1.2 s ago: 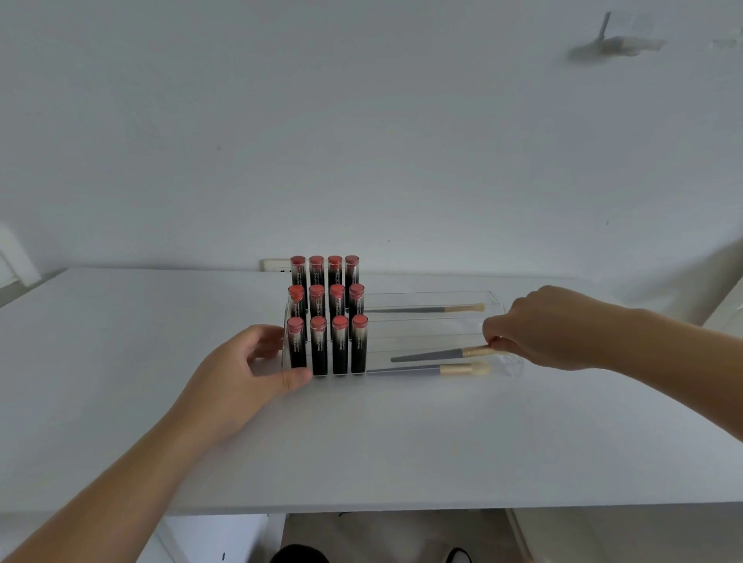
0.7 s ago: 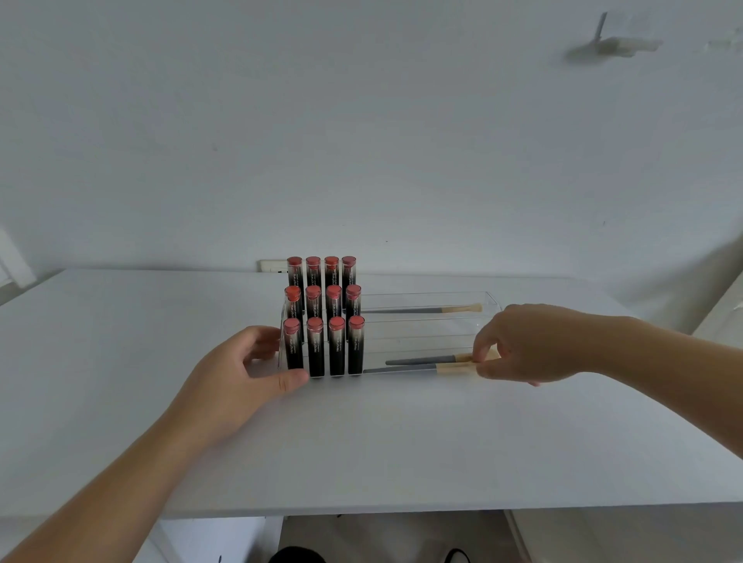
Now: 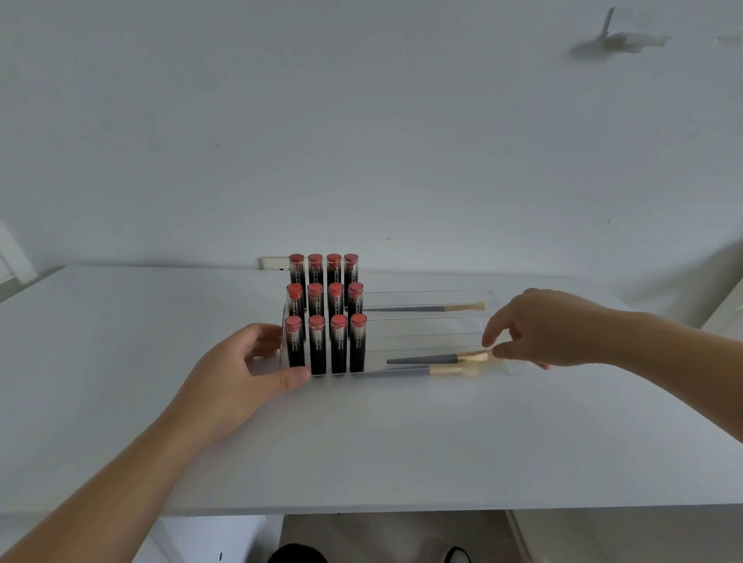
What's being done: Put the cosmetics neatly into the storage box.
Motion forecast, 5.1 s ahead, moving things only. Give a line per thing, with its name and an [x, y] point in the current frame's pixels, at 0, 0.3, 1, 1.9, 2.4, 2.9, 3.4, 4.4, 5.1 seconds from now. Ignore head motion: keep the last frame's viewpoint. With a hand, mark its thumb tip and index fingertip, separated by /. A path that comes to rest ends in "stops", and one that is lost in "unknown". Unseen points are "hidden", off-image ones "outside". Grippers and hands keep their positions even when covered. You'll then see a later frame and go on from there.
short gray makeup brush: [439, 359] [440, 357] [446, 361] [438, 321] [440, 329] stops
large gray makeup brush: [418, 371] [418, 371] [418, 371] [418, 371] [418, 371] [457, 370] [460, 370] [455, 363] [455, 363]
right hand: [488, 346]/[483, 348] [486, 340]/[484, 343] [495, 356]/[503, 363] [480, 300]/[487, 305] [450, 346]/[438, 345] [477, 366]/[466, 362] [458, 367]/[449, 361] [473, 341]/[459, 316] [507, 326]/[499, 327]

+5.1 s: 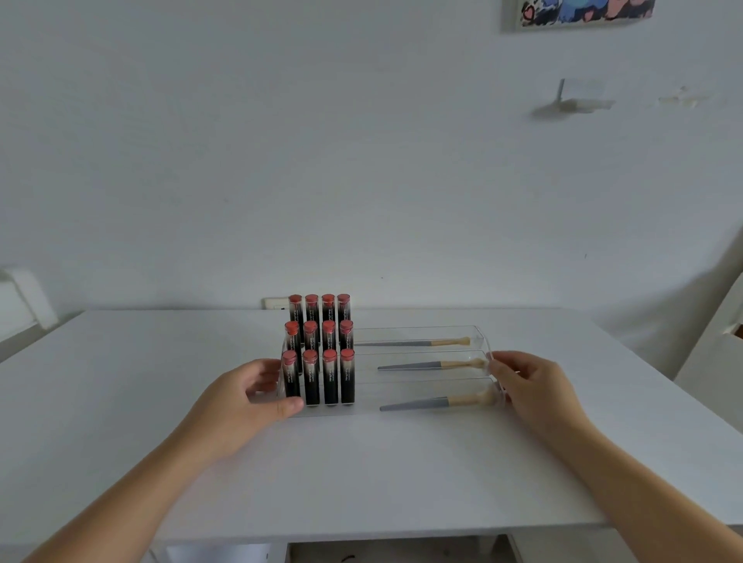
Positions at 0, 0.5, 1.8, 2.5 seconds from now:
clear tiered organizer with lipsticks: [389, 368] [383, 361] [382, 355] [382, 355]
left hand: [301, 407]/[296, 371] [299, 392]/[294, 359] stops
right hand: [490, 359]/[482, 360] [483, 360]/[475, 373] [405, 339]/[400, 319] [484, 328]/[484, 310]

